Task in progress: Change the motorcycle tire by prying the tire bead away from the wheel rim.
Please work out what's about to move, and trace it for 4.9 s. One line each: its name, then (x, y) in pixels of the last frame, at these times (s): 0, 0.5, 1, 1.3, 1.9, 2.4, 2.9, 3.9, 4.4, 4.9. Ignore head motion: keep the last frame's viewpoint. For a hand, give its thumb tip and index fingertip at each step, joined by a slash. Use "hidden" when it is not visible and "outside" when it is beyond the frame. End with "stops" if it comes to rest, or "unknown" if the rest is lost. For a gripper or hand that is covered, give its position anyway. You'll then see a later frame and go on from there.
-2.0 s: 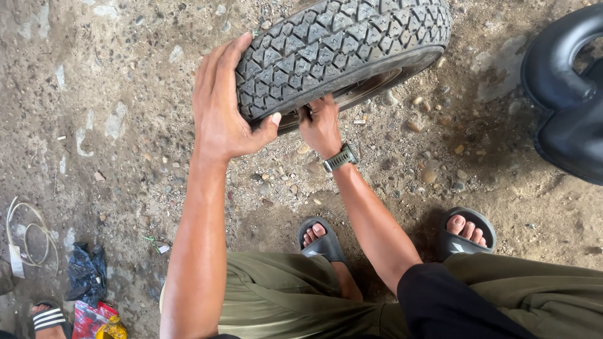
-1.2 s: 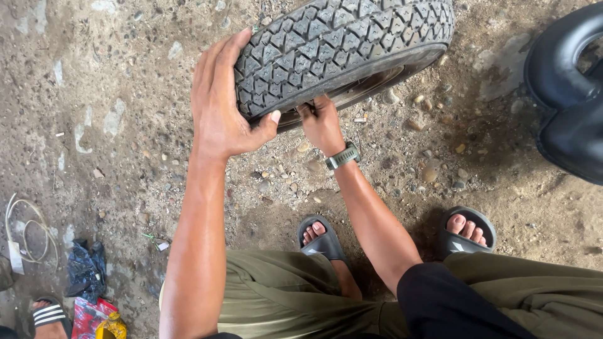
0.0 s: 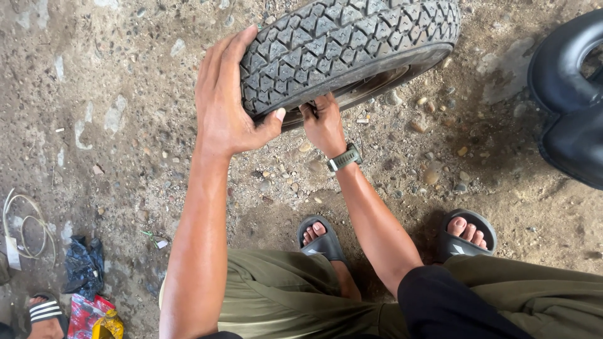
right hand: (306, 106)/(309, 117) (306, 106)/(307, 119) (302, 106)/(306, 118) (306, 104)/(310, 118) (309, 105)/(315, 116) (310, 106)/(317, 114) (309, 106)/(316, 116) (308, 104)/(316, 114) (309, 105)/(318, 116) (311, 102)/(311, 101)

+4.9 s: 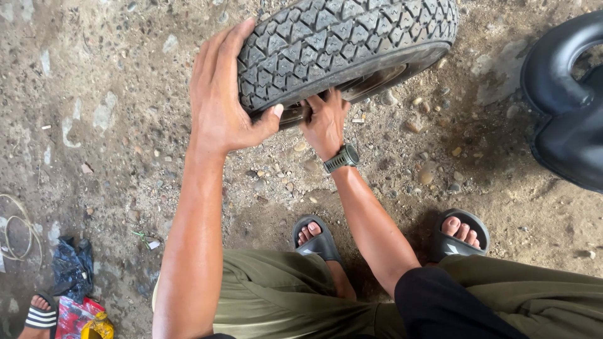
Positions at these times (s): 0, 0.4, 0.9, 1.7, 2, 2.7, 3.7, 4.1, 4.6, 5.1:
black treaded tire on wheel rim: (346, 54) (348, 53) (348, 53) (334, 39) (332, 36) (332, 35) (334, 39) (343, 45) (345, 49) (349, 51)
small dark metal tool: (307, 111) (306, 112) (310, 109) (339, 119) (341, 120) (339, 119) (334, 123) (330, 116) (328, 117) hidden
left hand: (279, 107)/(248, 26) (281, 106)/(252, 26) (282, 107)/(252, 27) (280, 111)/(247, 24) (278, 107)/(246, 17) (283, 106)/(251, 16) (287, 102)/(257, 12) (291, 107)/(263, 20) (296, 112)/(266, 23) (301, 116)/(271, 29)
right hand: (308, 102)/(307, 100) (307, 104)/(310, 112) (300, 107)/(302, 102) (332, 129)/(330, 117) (333, 130)/(333, 114) (331, 128)/(339, 124) (330, 121)/(336, 93) (333, 107)/(340, 107) (318, 124)/(325, 122) (361, 101)/(369, 93)

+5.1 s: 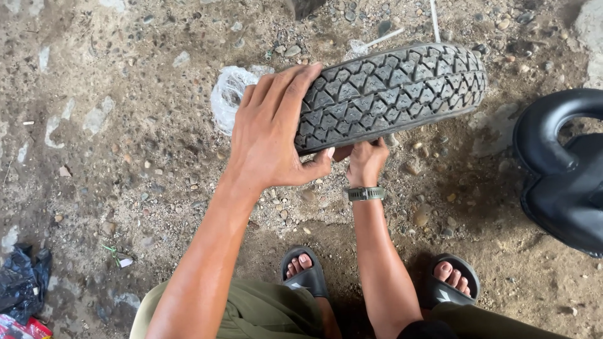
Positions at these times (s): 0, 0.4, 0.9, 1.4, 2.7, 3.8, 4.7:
black treaded tire on wheel rim: (386, 98) (388, 98) (387, 97) (390, 98) (393, 96) (348, 81) (332, 87)
left hand: (328, 150)/(316, 67) (325, 152)/(315, 69) (330, 148)/(314, 69) (329, 150)/(317, 68) (331, 152)/(323, 69) (334, 126)/(317, 37) (339, 122)/(316, 31)
right hand: (371, 140)/(377, 133) (377, 144)/(373, 143) (380, 150)/(377, 151) (361, 129)/(352, 134) (352, 137)/(360, 142) (347, 142)/(355, 117) (348, 135)/(363, 110)

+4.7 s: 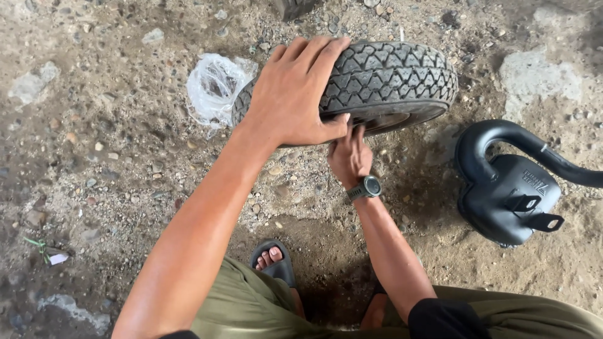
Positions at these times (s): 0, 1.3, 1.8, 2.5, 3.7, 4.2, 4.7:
black treaded tire on wheel rim: (351, 90) (354, 96) (350, 99) (355, 99) (360, 101) (372, 104) (386, 105)
left hand: (351, 122)/(345, 40) (357, 128)/(353, 46) (357, 131)/(352, 49) (356, 131)/(353, 50) (351, 138)/(350, 58) (340, 137)/(345, 64) (337, 140)/(345, 64)
right hand: (334, 136)/(350, 115) (330, 142)/(342, 139) (317, 146)/(321, 156) (313, 146)/(316, 138) (319, 146)/(323, 140) (314, 145)/(311, 141) (313, 144)/(308, 140)

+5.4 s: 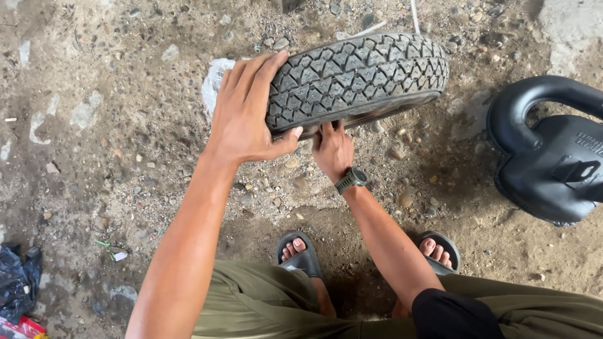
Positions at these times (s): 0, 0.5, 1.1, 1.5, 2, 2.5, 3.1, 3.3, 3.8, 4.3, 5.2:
small dark metal tool: (318, 137) (314, 139) (308, 141) (311, 145) (307, 142) (306, 143) (320, 137) (316, 138) stops
left hand: (301, 129)/(282, 56) (302, 130)/(285, 56) (303, 130)/(286, 58) (306, 131)/(291, 57) (298, 126)/(283, 55) (303, 128)/(289, 55) (308, 129)/(298, 54) (306, 126)/(293, 49) (304, 125)/(290, 50) stops
right hand: (322, 130)/(322, 126) (314, 133)/(313, 131) (302, 136)/(296, 135) (305, 141)/(298, 138) (298, 137)/(293, 135) (303, 141)/(299, 135) (323, 135)/(326, 132) (319, 136)/(320, 122) (315, 137)/(319, 124) (313, 141)/(314, 122) (315, 139)/(317, 131)

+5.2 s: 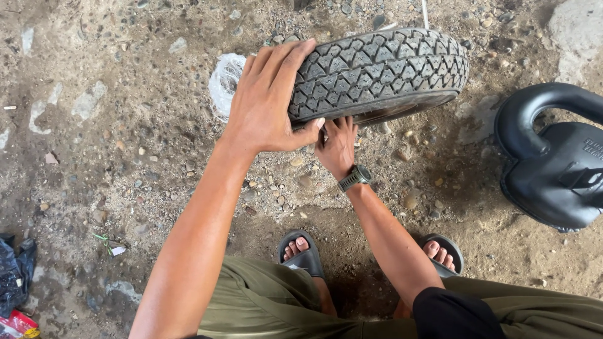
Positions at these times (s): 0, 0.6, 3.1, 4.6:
black treaded tire on wheel rim: (368, 78) (369, 79) hidden (335, 80)
right hand: (324, 138)/(327, 129) (322, 139)/(320, 124) (326, 138)/(334, 116) (323, 132)/(318, 116)

